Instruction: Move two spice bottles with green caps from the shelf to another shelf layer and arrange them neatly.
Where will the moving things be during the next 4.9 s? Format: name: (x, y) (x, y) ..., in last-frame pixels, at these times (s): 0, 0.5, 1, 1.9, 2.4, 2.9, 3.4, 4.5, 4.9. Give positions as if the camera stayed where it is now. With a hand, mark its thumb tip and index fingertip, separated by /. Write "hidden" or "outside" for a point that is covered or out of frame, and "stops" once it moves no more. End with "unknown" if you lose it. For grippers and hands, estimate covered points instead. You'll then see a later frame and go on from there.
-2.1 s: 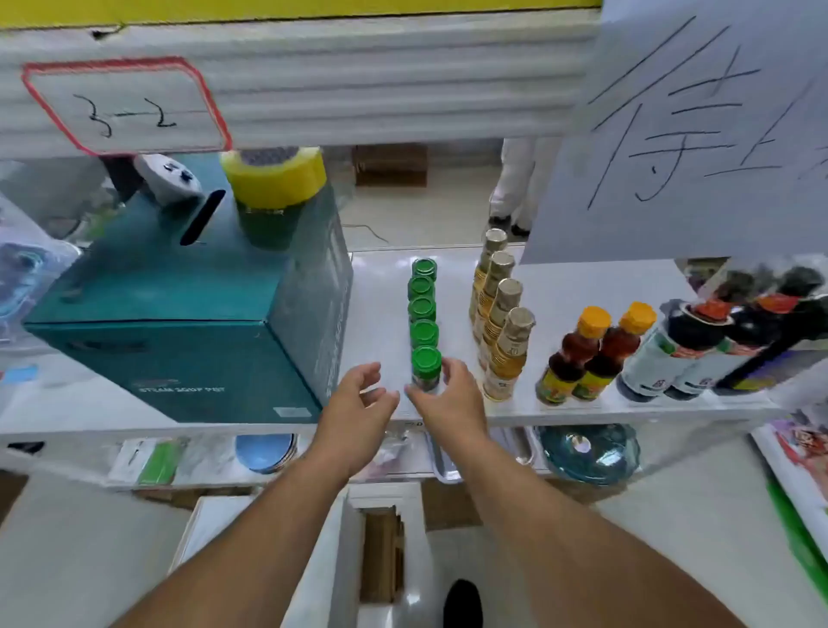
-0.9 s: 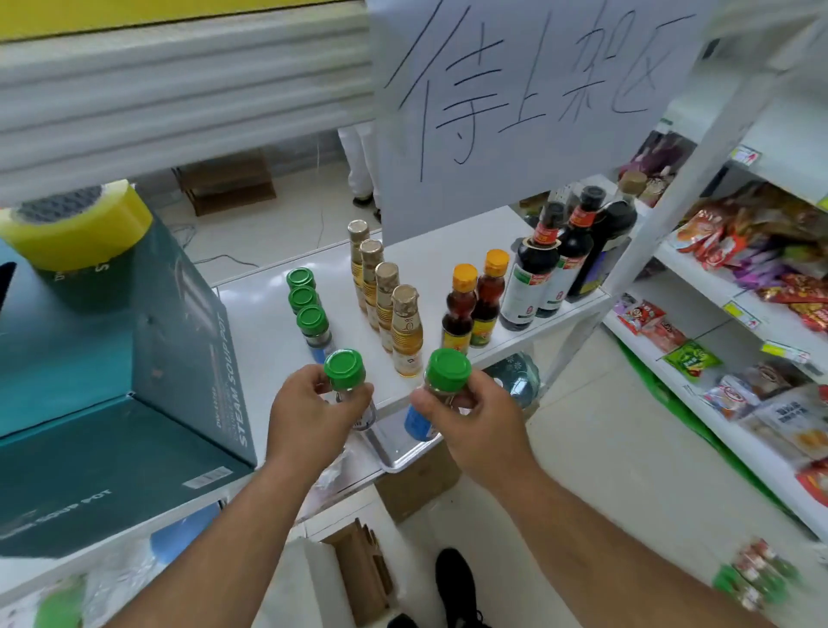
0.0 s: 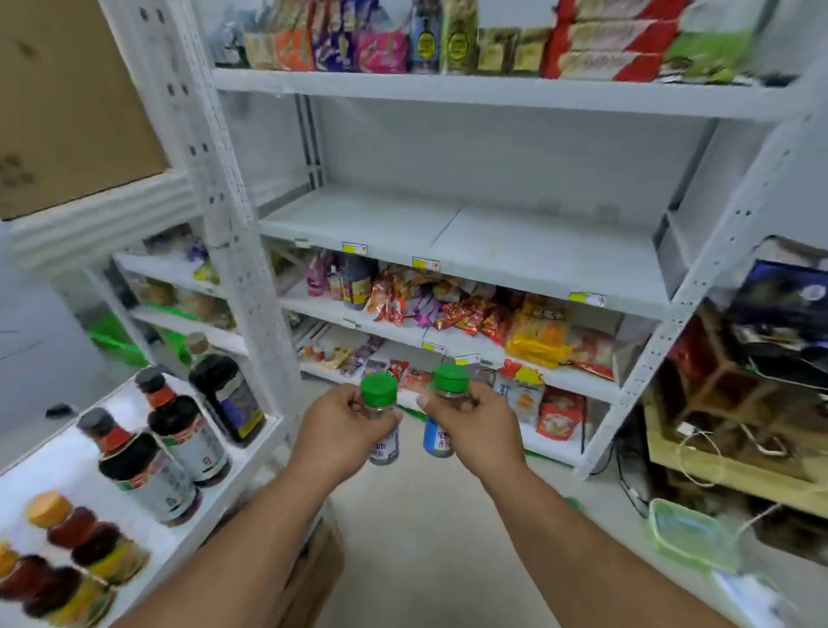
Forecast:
green-capped spice bottle: (445, 408) (514, 328) (491, 263) (496, 234) (494, 238) (491, 241) (491, 241) (503, 226) (503, 226)
green-capped spice bottle: (380, 416) (458, 322) (445, 258) (465, 231) stops
left hand: (401, 416)/(380, 413) (473, 322)/(458, 318) (457, 256)/(447, 253) (473, 231)/(464, 227) (472, 235)/(465, 230) (459, 246)/(452, 237) (477, 246)/(480, 245) (497, 230)/(500, 218) (497, 231)/(494, 218)
right hand: (421, 396)/(435, 396) (499, 312)/(512, 320) (479, 250)/(490, 259) (484, 227)/(499, 233) (480, 233)/(496, 240) (490, 248)/(507, 247) (499, 245)/(494, 244) (509, 227)/(500, 219) (510, 224)/(500, 214)

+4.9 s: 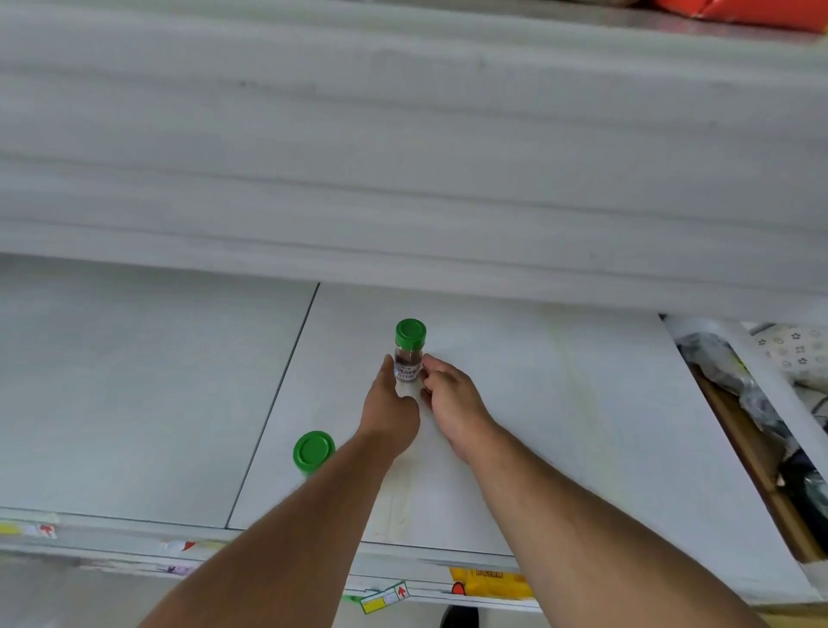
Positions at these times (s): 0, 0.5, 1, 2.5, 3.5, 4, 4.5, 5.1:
green-capped spice bottle: (314, 454) (314, 454) (314, 454) (401, 442) (407, 384) (407, 380) stops
left hand: (402, 408)/(389, 355) (382, 537)/(374, 475) (290, 522)/(285, 458) (376, 478)/(394, 445) (387, 416)/(400, 386) (387, 413)/(402, 383) (386, 412)/(395, 376) (381, 418)/(375, 385)
right hand: (429, 386)/(401, 360) (396, 468)/(381, 456) (346, 502)/(329, 472) (415, 472)/(405, 443) (419, 403)/(396, 389) (421, 399)/(402, 383) (425, 398)/(404, 387) (431, 409)/(414, 409)

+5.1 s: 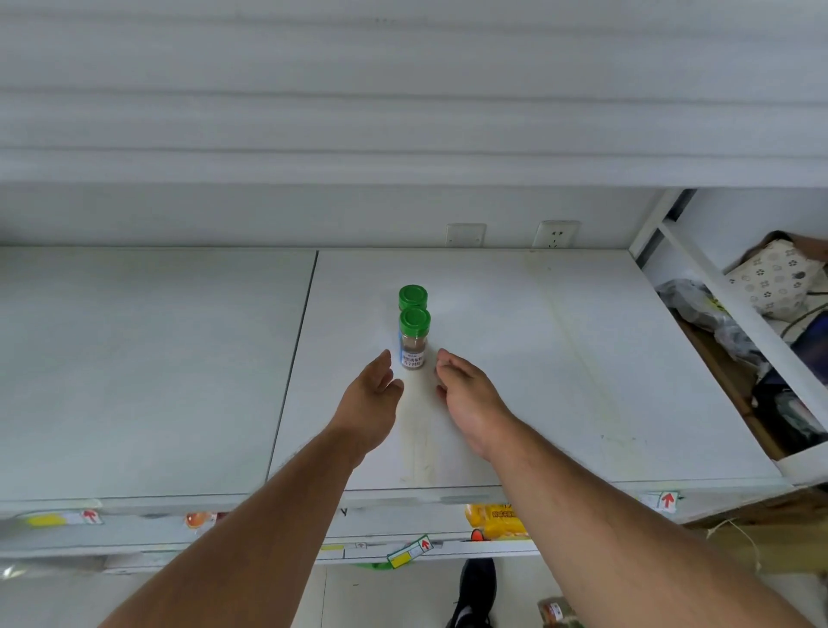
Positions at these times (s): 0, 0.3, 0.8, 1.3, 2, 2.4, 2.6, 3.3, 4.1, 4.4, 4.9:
left hand: (395, 378)/(385, 350) (370, 415)/(353, 381) outside unknown
right hand: (440, 365)/(424, 368) (420, 405)/(419, 384) outside unknown

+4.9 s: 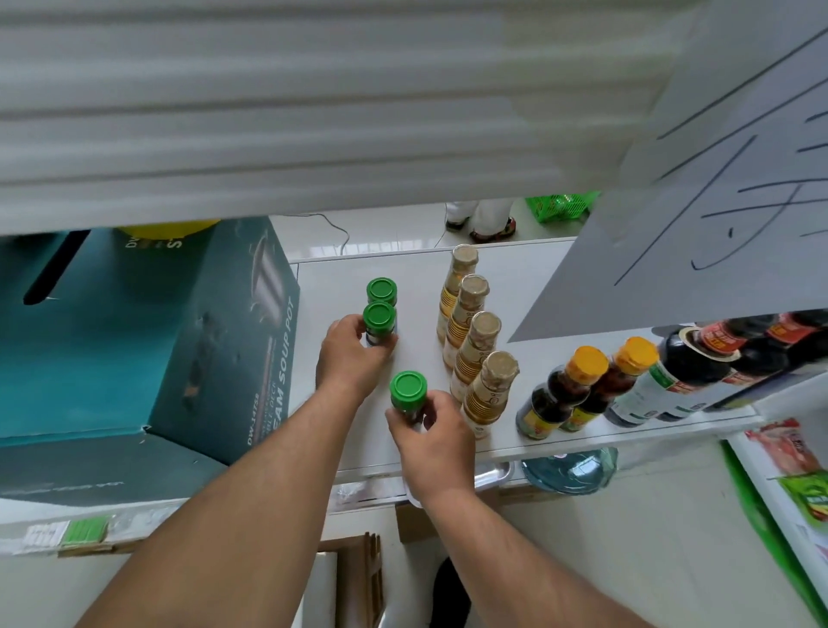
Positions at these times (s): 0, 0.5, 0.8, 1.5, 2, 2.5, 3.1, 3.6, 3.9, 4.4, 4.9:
green-capped spice bottle: (409, 399) (417, 456) (541, 578) outside outside outside outside outside outside outside outside
green-capped spice bottle: (379, 325) (357, 402) (456, 533) outside outside outside outside outside outside outside outside
left hand: (396, 335)/(378, 327) (374, 406)/(355, 389) (480, 548)/(462, 508) outside outside outside outside outside outside outside outside
right hand: (390, 408)/(409, 401) (396, 454)/(419, 443) (522, 561)/(545, 565) outside outside outside outside outside outside outside outside

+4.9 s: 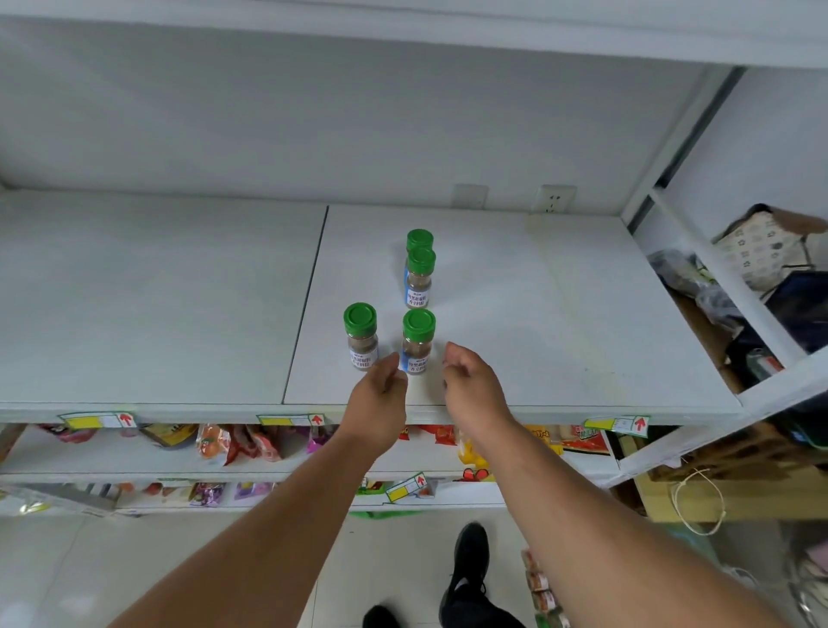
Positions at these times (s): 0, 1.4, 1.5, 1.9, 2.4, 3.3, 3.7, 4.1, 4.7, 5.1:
green-capped spice bottle: (417, 342) (423, 296) (423, 295) (424, 292) (424, 285) stops
green-capped spice bottle: (362, 337) (362, 337) (362, 337) (362, 337) (362, 337) (397, 340) (426, 340) (424, 340) (419, 323) (417, 323)
left hand: (396, 376)/(405, 360) (410, 330)/(408, 304) (410, 328)/(406, 302) (413, 330)/(406, 301) (359, 388)/(364, 368) (380, 380)/(396, 342) (407, 379)/(410, 341) (410, 379)/(414, 344) (407, 362)/(409, 329) (403, 358)/(392, 328)
right hand: (452, 367)/(435, 354) (439, 328)/(418, 304) (439, 327)/(418, 303) (439, 324)/(421, 301) (410, 353)/(396, 347) (414, 355)/(398, 346) (445, 358)/(427, 352) (443, 362)/(435, 344) (435, 341)/(423, 324) (442, 344)/(435, 331)

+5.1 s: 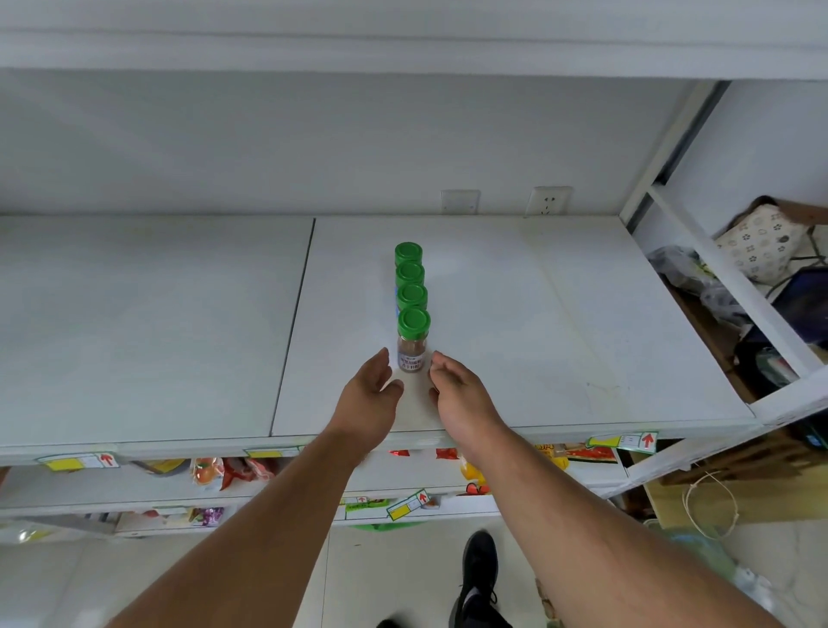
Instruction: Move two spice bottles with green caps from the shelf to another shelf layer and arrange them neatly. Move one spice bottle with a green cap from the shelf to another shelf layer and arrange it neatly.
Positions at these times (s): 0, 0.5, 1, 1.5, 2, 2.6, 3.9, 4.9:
left hand: (395, 383)/(383, 350) (272, 468)/(226, 431) outside unknown
right hand: (435, 366)/(427, 352) (301, 450)/(300, 410) outside unknown

